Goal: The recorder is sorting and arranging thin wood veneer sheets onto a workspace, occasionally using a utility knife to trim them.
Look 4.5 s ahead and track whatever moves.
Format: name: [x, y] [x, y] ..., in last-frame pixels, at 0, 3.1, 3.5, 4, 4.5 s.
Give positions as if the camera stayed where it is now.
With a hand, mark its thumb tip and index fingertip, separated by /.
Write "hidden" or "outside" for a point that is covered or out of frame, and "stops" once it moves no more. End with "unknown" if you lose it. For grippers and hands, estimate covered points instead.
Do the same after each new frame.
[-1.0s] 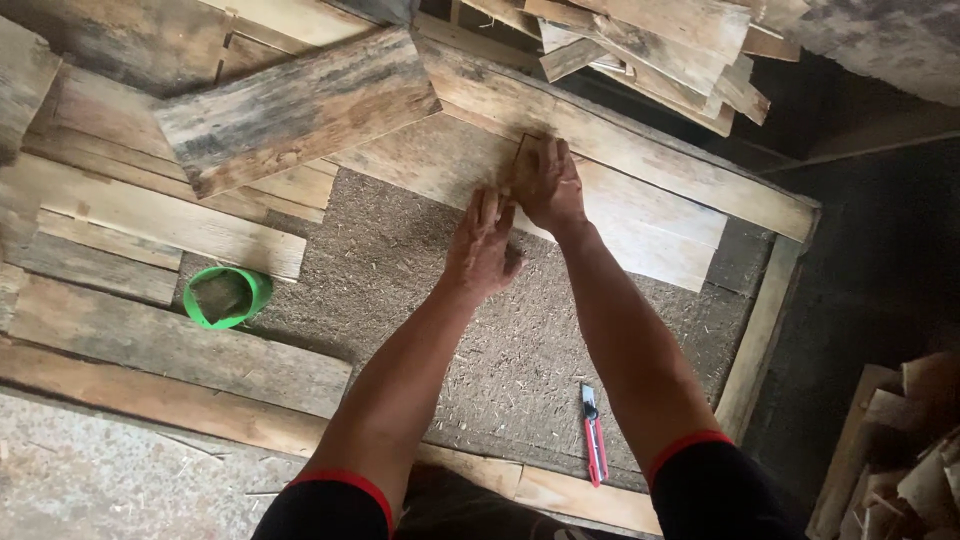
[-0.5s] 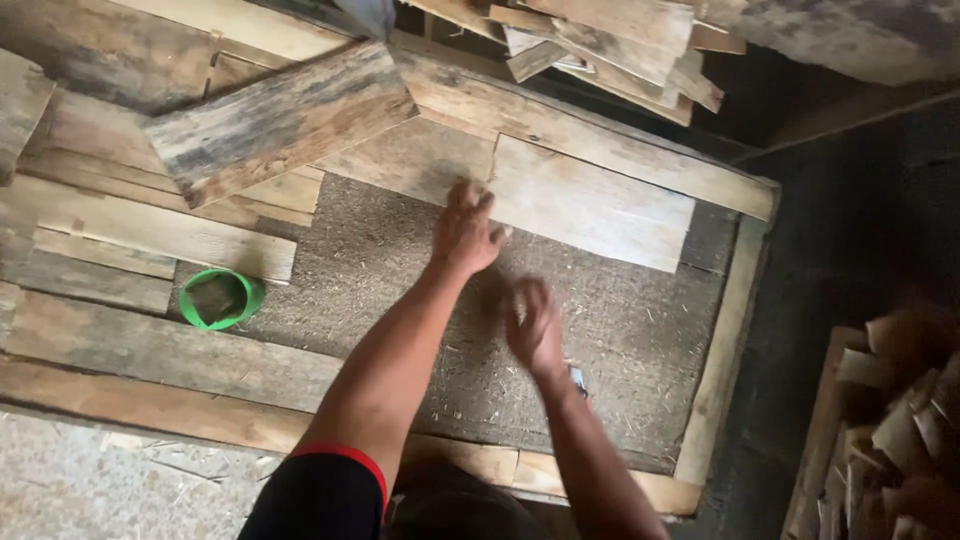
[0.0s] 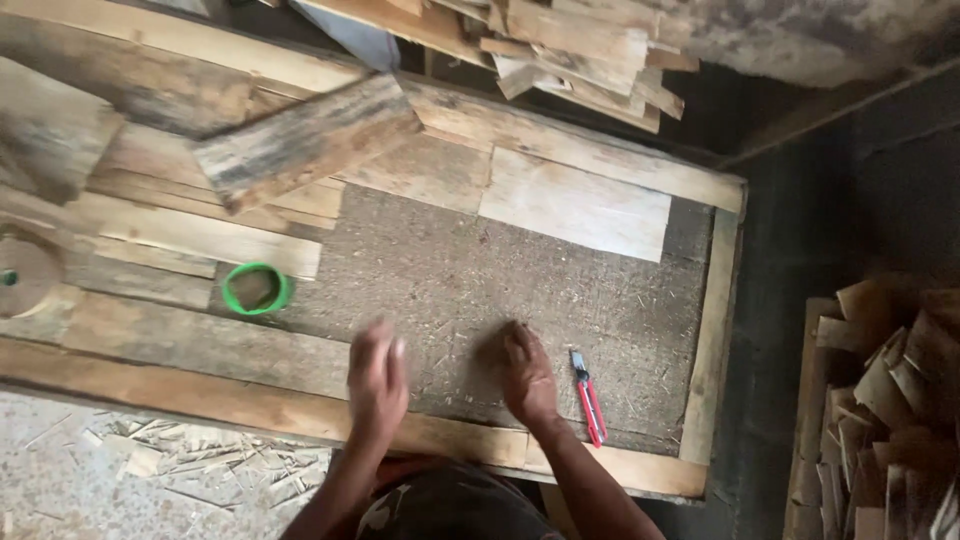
gray-streaked wood veneer sheet: [307, 141] [307, 141] [307, 141] [348, 133] [308, 134]
left hand: [397, 341]/[392, 333] [374, 469]/[363, 424] [266, 302]/[267, 295] [286, 192]/[281, 195] [251, 185]/[249, 178]

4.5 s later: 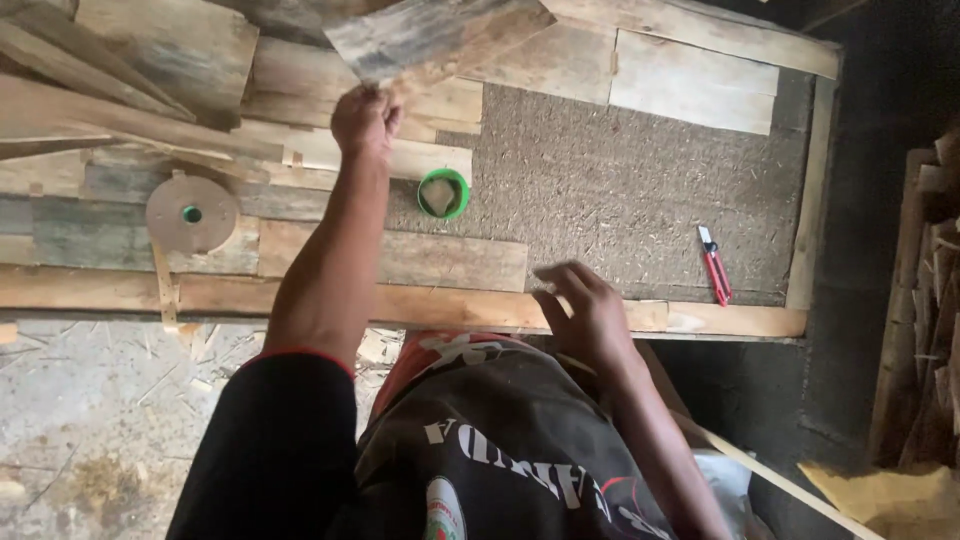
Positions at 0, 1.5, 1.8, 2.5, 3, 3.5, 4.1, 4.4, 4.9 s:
gray-streaked wood veneer sheet: [442, 33] [286, 314] [351, 306] [407, 269] [364, 174] [406, 186] [467, 162] [338, 84] [258, 137]
green plastic cup with sponge: [442, 193] [378, 156] [365, 147] [561, 163] [543, 230] [421, 296] [439, 282] stops
left hand: [381, 92]/[376, 86] [172, 398]/[185, 391] [240, 382]/[252, 378] [278, 316]/[287, 310] [261, 289]/[262, 277] [291, 327]/[294, 324] [346, 305]/[343, 290] [291, 254]/[275, 252] [274, 247]/[268, 242]
right hand: [538, 295]/[538, 274] [385, 176]/[399, 104] [377, 171]/[389, 90] [541, 180]/[594, 126] [507, 234]/[540, 185] [392, 267]/[389, 235] [427, 268]/[431, 229] [529, 262]/[554, 213] [569, 275]/[589, 238]

